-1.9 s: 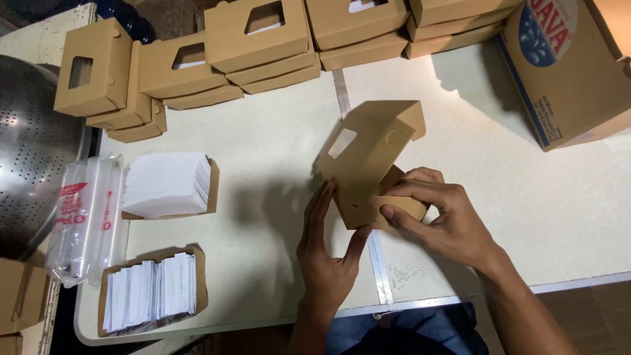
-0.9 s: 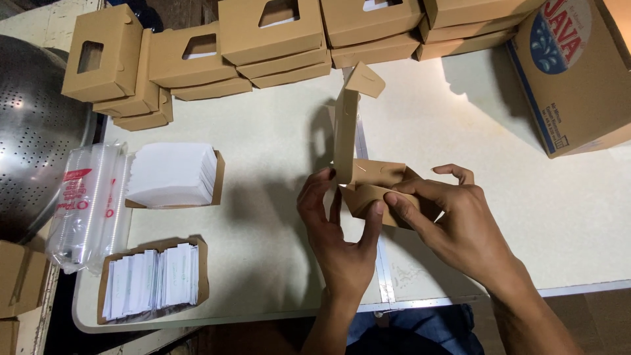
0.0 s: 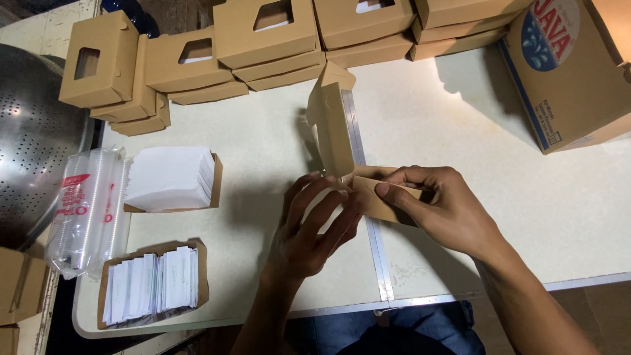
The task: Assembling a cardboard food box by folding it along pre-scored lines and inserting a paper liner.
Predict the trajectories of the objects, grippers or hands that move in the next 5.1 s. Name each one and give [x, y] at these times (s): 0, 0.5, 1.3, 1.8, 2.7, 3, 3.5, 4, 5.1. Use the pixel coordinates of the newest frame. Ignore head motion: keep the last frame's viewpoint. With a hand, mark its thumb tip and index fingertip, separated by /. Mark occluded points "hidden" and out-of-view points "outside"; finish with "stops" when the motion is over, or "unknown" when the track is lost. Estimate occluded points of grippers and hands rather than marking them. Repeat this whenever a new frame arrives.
brown cardboard food box with window lid: [353, 163] [363, 156] [359, 160] [363, 162] [370, 169] [376, 171] [369, 175] [333, 230] [398, 236]
left hand: [359, 207]/[362, 200] [362, 206]/[370, 201] [360, 208]/[369, 200] [361, 216]/[364, 206] [339, 213]/[321, 173] [353, 219]/[340, 179] [341, 229]/[329, 191] [273, 202]/[286, 214] [345, 267]/[359, 214]
right hand: [381, 187]/[378, 206] [383, 189]/[382, 205] [379, 186]/[367, 184] [384, 186]/[385, 198] [388, 202]/[374, 200] [384, 212]/[373, 199] [365, 230]/[356, 224] [379, 280]/[355, 275] [416, 202]/[381, 191]

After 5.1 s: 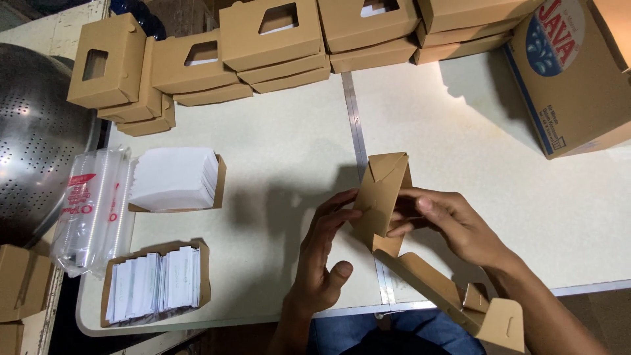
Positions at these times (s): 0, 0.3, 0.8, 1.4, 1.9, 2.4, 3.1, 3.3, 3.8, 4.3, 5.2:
brown cardboard food box with window lid: [399, 237] [389, 190] [394, 175] [407, 178] [410, 183] [408, 182] [409, 186] [407, 189] [404, 190] stops
left hand: [346, 266]/[360, 214] [344, 238]/[360, 185] [380, 200]/[364, 185] [375, 207]/[365, 210] [375, 212]/[364, 218] [369, 208]/[362, 208] [365, 202]/[367, 201] [361, 200]/[364, 201] [355, 200]/[357, 203] [357, 205]/[359, 205] [357, 209]/[354, 207]
right hand: [418, 202]/[382, 191] [386, 191]/[366, 173] [399, 193]/[392, 195] [405, 205]/[395, 207] [407, 215]/[404, 222] [397, 210]/[398, 215] [391, 205]/[386, 199] [387, 205]/[382, 202] [382, 211]/[380, 219] [381, 214]/[381, 220] [381, 220]/[381, 212]

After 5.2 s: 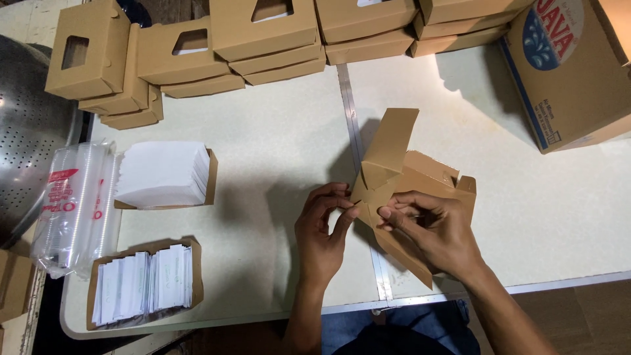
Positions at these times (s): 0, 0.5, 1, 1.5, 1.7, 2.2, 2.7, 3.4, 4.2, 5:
brown cardboard food box with window lid: [402, 189] [400, 187] [404, 187] [402, 186] [402, 186] [404, 186] [408, 191] [397, 191] [359, 181] [339, 195]
left hand: [355, 206]/[352, 203] [350, 202]/[348, 205] [356, 206]/[353, 210] [356, 210]/[354, 215] [355, 209]/[354, 213] [357, 207]/[357, 212] [361, 208]/[359, 212] [326, 224]/[326, 198] [328, 225]/[295, 196] [414, 243]/[388, 213]
right hand: [379, 216]/[379, 209] [376, 216]/[375, 209] [384, 216]/[380, 210] [380, 216]/[376, 210] [380, 217]/[375, 213] [382, 213]/[373, 208] [377, 214]/[376, 224] [361, 234]/[357, 229] [420, 212]/[408, 195] [412, 203]/[415, 192]

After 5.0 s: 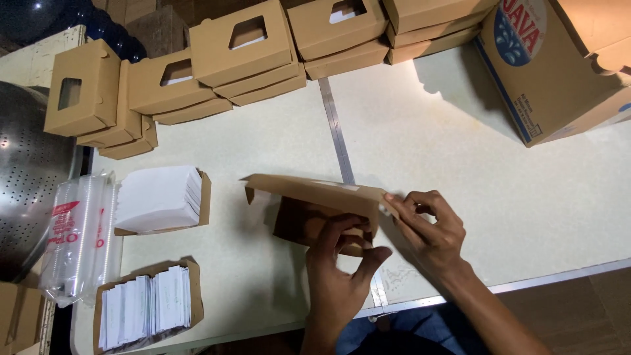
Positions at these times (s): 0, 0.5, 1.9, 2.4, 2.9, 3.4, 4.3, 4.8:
brown cardboard food box with window lid: [320, 205] [316, 194] [309, 199] [308, 196] [303, 193] [304, 185] [334, 202] [355, 234]
left hand: [392, 248]/[366, 219] [353, 235]/[357, 217] [374, 212]/[368, 208] [369, 213]/[367, 209] [367, 210]/[355, 199] [361, 201]/[351, 187] [343, 190]/[351, 135] [294, 192]/[337, 131]
right hand: [396, 207]/[396, 196] [376, 227]/[381, 214] [385, 208]/[380, 197] [388, 202]/[382, 188] [381, 197]/[373, 190] [372, 202]/[367, 190] [383, 159]/[374, 148] [360, 163]/[362, 152]

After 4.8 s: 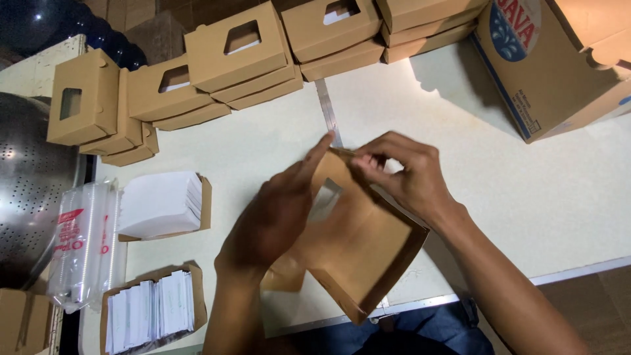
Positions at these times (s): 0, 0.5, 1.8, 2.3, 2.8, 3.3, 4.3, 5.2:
brown cardboard food box with window lid: [350, 237] [339, 257] [343, 266] [330, 267] [329, 268] [341, 264] [346, 255] [346, 254]
left hand: [288, 197]/[328, 136] [320, 199]/[332, 177] [320, 202]/[308, 202] [321, 203]/[305, 220] [318, 210]/[321, 201] [337, 199]/[332, 190] [338, 193]/[337, 183] [337, 196]/[335, 191]
right hand: [353, 166]/[355, 155] [347, 191]/[339, 182] [337, 195]/[326, 200] [334, 195]/[322, 191] [331, 198]/[318, 197] [341, 196]/[332, 187] [356, 196]/[347, 183] [357, 191]/[347, 180]

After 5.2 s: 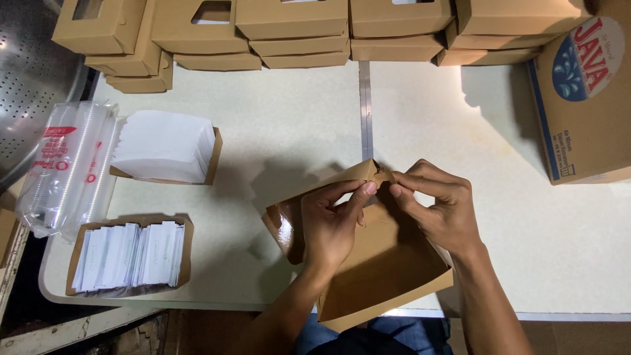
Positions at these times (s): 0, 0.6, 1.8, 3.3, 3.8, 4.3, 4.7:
brown cardboard food box with window lid: [365, 248] [364, 253] [355, 237] [379, 224] [381, 269] [394, 271] [394, 276]
left hand: [369, 187]/[366, 182] [373, 187]/[364, 182] [376, 199]/[365, 181] [445, 354]/[463, 291] [411, 212]/[404, 198] [384, 202]/[386, 205] [388, 209]/[389, 212]
right hand: [393, 188]/[387, 174] [388, 194]/[380, 179] [390, 216]/[383, 196] [464, 209]/[446, 175] [449, 208]/[432, 188] [450, 211]/[425, 206] [432, 206]/[427, 228]

